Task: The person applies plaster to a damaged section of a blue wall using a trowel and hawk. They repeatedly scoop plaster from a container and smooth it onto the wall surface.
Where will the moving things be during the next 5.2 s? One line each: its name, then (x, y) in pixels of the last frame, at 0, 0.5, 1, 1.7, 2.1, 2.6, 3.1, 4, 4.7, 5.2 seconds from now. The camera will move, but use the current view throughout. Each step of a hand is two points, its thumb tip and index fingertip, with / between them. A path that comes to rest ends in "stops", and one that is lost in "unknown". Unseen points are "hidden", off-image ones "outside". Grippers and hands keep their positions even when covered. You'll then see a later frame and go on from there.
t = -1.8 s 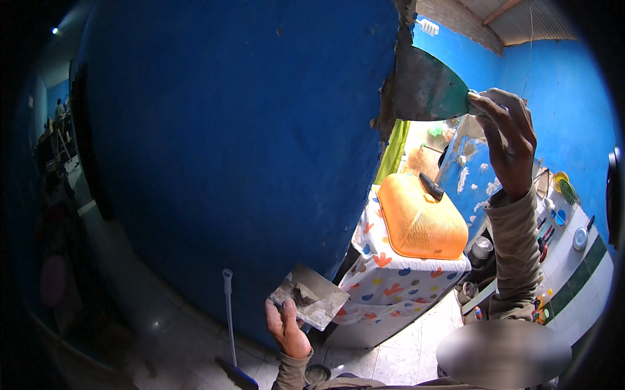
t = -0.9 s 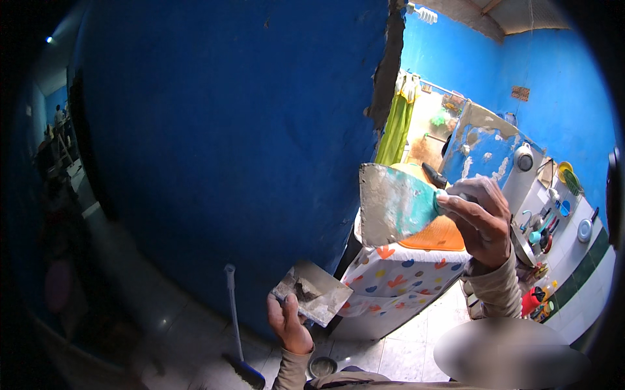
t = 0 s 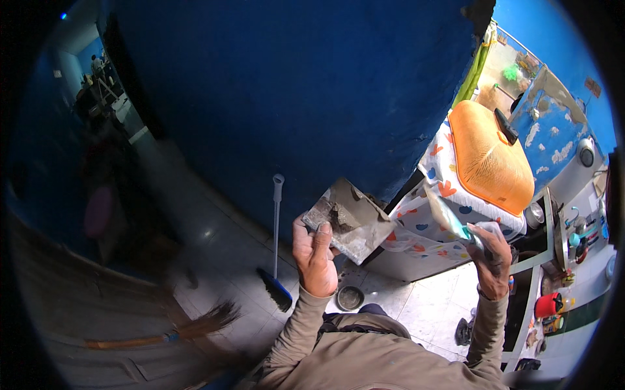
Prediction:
teal putty knife: (449, 218) (380, 257) (392, 263) (406, 246) (508, 173) hidden hidden hidden hidden hidden
square metal plaster scraper (hawk): (347, 221) (351, 220) (363, 238) (339, 229) (343, 235) (339, 245) (333, 247) stops
left hand: (326, 226)/(318, 211) (343, 247)/(324, 227) (346, 262)/(329, 251) (324, 242)/(315, 239) (330, 251)/(317, 235) (326, 258)/(316, 244) stops
right hand: (469, 251)/(468, 230) (413, 282)/(401, 274) (420, 277)/(408, 267) (437, 273)/(425, 256) (520, 242)/(509, 203) unknown

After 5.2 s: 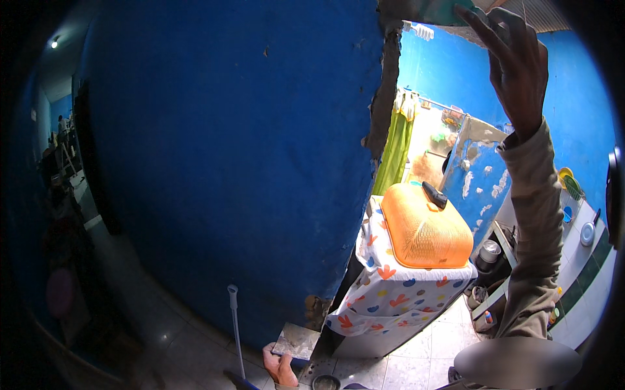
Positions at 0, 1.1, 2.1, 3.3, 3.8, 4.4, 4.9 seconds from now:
teal putty knife: (435, 11) (435, 15) (431, 19) (432, 58) (422, 101) (450, 75) (417, 135)
right hand: (488, 32)/(463, 6) (495, 37)/(469, 11) (491, 40)/(463, 17) (485, 80)/(465, 62) (483, 121)/(456, 104) (484, 125)/(477, 97) (463, 169)/(448, 149)

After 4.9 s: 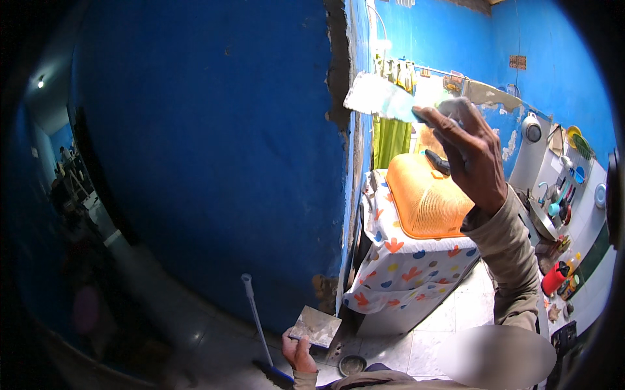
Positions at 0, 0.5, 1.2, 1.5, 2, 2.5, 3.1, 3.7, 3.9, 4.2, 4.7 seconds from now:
teal putty knife: (386, 99) (389, 253) (364, 304) (375, 317) (364, 318) (447, 165) (410, 10) outside outside outside outside
square metal plaster scraper (hawk): (315, 327) (326, 322) (320, 329) (312, 317) (325, 333) (315, 332) (307, 342) (308, 336) stops
left hand: (304, 338)/(297, 328) (307, 323)/(307, 308) (300, 329)/(295, 321) (303, 328)/(289, 321) (321, 337)/(319, 334) (308, 340)/(302, 338) (299, 348)/(297, 345) (301, 343)/(299, 340) (300, 342)/(299, 340) (300, 341)/(298, 337) (305, 340)/(302, 336)
right hand: (444, 129)/(420, 109) (419, 281)/(408, 261) (395, 311)/(384, 301) (401, 329)/(392, 316) (394, 333)/(382, 319) (454, 225)/(451, 193) (439, 58)/(433, 20) outside outside outside outside

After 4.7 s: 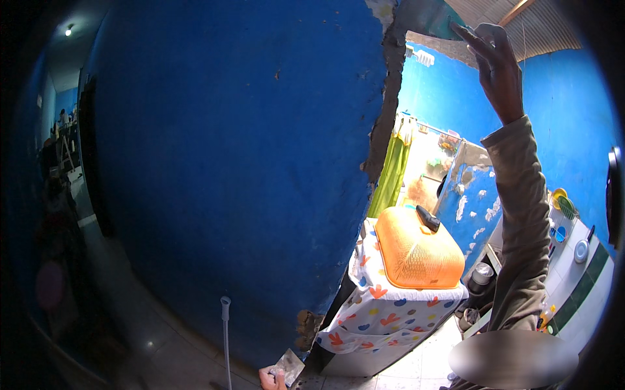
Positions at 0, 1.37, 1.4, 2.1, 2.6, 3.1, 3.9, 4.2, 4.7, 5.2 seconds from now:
teal putty knife: (432, 19) (433, 25) (430, 26) (447, 14) (454, 26) (391, 76) (382, 82) (368, 106) (375, 113) (376, 118)
left hand: (282, 371)/(278, 367) (283, 371)/(279, 367) (283, 370)/(279, 367) (283, 371)/(278, 367) (280, 373)/(273, 368) (274, 375)/(269, 371) (272, 375)/(266, 370) (273, 374)/(267, 369) (271, 377)/(265, 372) (270, 379)/(264, 373)
right hand: (474, 47)/(456, 26) (483, 51)/(464, 31) (483, 53)/(463, 33) (489, 45)/(471, 22) (485, 74)/(472, 51) (432, 131)/(421, 94) (424, 138)/(416, 103) (418, 159)/(405, 120) (417, 169)/(408, 132) (420, 173)/(408, 142)

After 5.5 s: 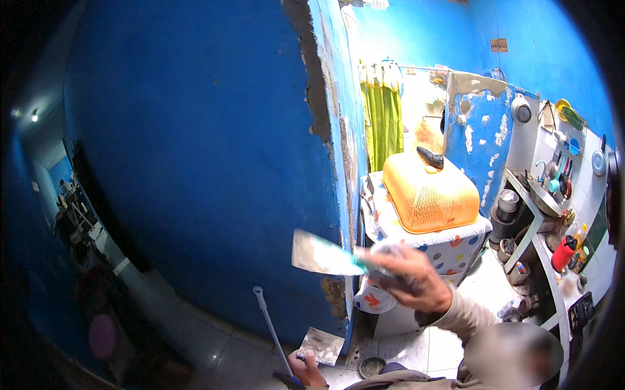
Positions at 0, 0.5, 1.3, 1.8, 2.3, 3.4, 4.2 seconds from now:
teal putty knife: (327, 256) (359, 327) (407, 324) (428, 316) (425, 335) (466, 317) (479, 300)
square metal plaster scraper (hawk): (320, 347) (336, 349) (402, 327) (423, 323) (428, 335) (468, 318) (480, 300)
left hand: (311, 352)/(304, 350) (337, 358)/(330, 354) (411, 339)/(408, 336) (437, 330)/(430, 327) (438, 343)/(427, 342) (477, 323)/(467, 325) (489, 306)/(479, 307)
right hand: (379, 279)/(360, 254) (377, 348)/(371, 337) (421, 339)/(422, 329) (449, 326)/(444, 323) (459, 330)/(464, 327) (493, 303)/(490, 302) (494, 298)/(495, 300)

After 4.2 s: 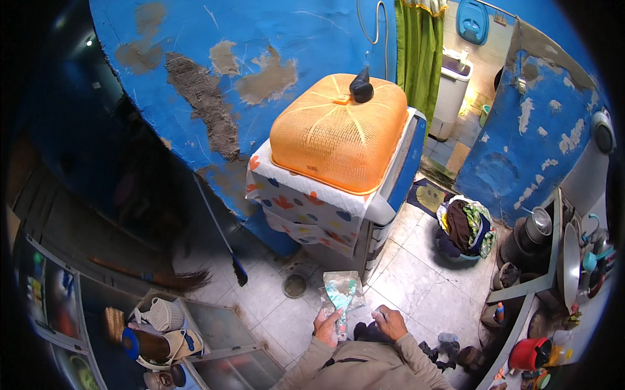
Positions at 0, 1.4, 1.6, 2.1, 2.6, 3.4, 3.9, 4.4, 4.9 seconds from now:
teal putty knife: (341, 293) (394, 274) (379, 266) hidden hidden (340, 277) (341, 273) (320, 272) (317, 280)
square metal plaster scraper (hawk): (342, 295) (397, 279) hidden hidden hidden (329, 292) (319, 297) (301, 297) (284, 302)
left hand: (341, 311)/(336, 301) (397, 291)/(395, 289) (386, 285)/(384, 283) (348, 272)/(347, 269) (335, 278)/(334, 275) (330, 300)/(328, 297) (317, 305)/(310, 304) (288, 298)/(289, 291) (271, 301)/(270, 297)
right hand: (374, 313)/(377, 316) (417, 291)/(412, 285) (406, 292)/(400, 289) (373, 300)/(366, 295) (355, 305)/(348, 298) (361, 306)/(354, 296) (361, 290)/(357, 289) (341, 281)/(328, 269) (347, 284)/(324, 277)

